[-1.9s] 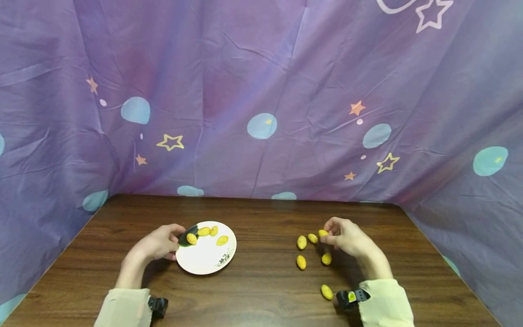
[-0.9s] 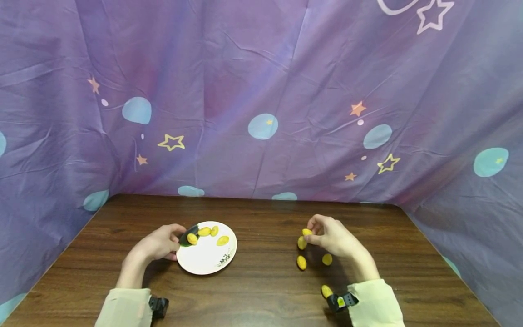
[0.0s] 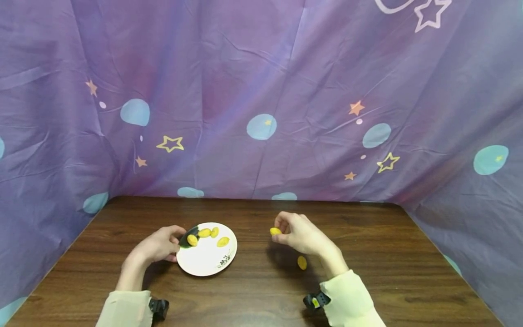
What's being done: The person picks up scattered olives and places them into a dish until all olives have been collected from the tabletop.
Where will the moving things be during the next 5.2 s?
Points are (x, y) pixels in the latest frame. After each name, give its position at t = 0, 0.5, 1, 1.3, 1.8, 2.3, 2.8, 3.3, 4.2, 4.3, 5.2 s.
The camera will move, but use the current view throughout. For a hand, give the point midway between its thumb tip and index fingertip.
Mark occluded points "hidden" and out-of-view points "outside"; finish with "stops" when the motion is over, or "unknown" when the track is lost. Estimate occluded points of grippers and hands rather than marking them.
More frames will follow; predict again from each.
yellow olive: (275, 232) (249, 237) (228, 243) (222, 249) stops
right hand: (282, 233) (257, 238) (237, 244) (230, 249) (231, 250) (231, 249) (255, 240) (288, 232) (327, 242) (330, 246) (333, 255)

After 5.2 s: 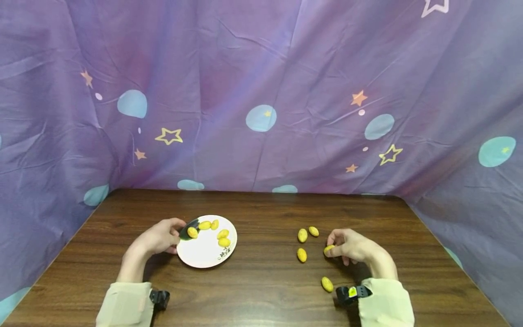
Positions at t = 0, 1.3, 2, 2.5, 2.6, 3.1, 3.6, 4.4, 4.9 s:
yellow olive: (328, 251) (306, 233) (281, 227) (253, 226) (247, 226) (227, 222) (220, 229) stops
right hand: (333, 248) (314, 232) (287, 227) (261, 227) (256, 227) (236, 221) (235, 221) (254, 218) (290, 240)

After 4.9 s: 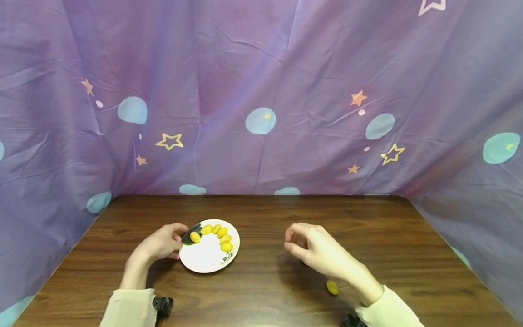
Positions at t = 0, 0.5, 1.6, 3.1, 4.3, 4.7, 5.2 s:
yellow olive: (332, 287) (332, 287) (332, 287) (248, 256) (193, 232) (191, 239) (186, 243)
right hand: (293, 243) (325, 271) (334, 282) (255, 257) (202, 232) (202, 238) (196, 242)

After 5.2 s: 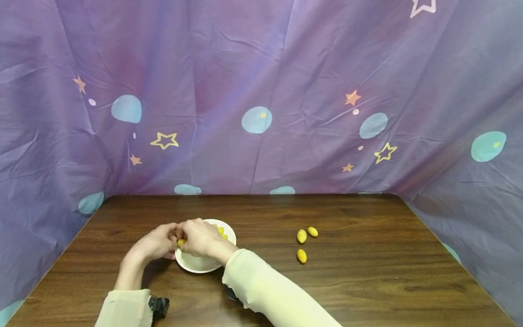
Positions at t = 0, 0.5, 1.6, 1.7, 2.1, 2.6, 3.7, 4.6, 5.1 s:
right hand: (192, 242) (192, 244) (238, 234) (241, 232) (262, 223) (293, 217) (322, 226) (320, 230) (322, 223)

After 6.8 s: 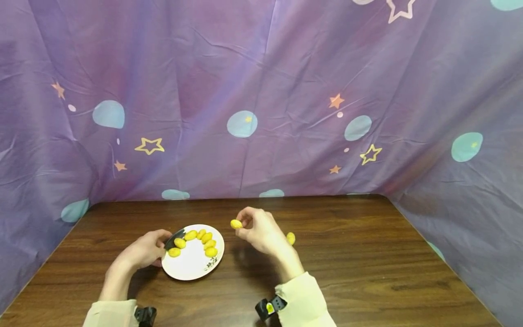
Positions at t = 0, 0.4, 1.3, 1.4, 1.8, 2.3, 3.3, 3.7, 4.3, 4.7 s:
yellow olive: (236, 224) (220, 235) (183, 257) stops
right hand: (245, 225) (230, 235) (194, 255) (194, 256) (196, 258) (199, 251) (292, 233) (308, 235) (304, 245) (295, 254)

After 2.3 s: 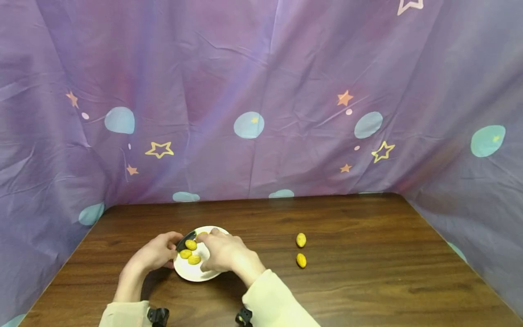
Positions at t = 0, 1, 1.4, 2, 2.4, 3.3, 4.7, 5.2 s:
yellow olive: (302, 260) (302, 260) (302, 260) (302, 260) (298, 260) (287, 260) (205, 244) (199, 247)
right hand: (210, 252) (302, 234) (319, 236) (315, 246) (306, 255) (294, 257) (216, 243) (213, 246)

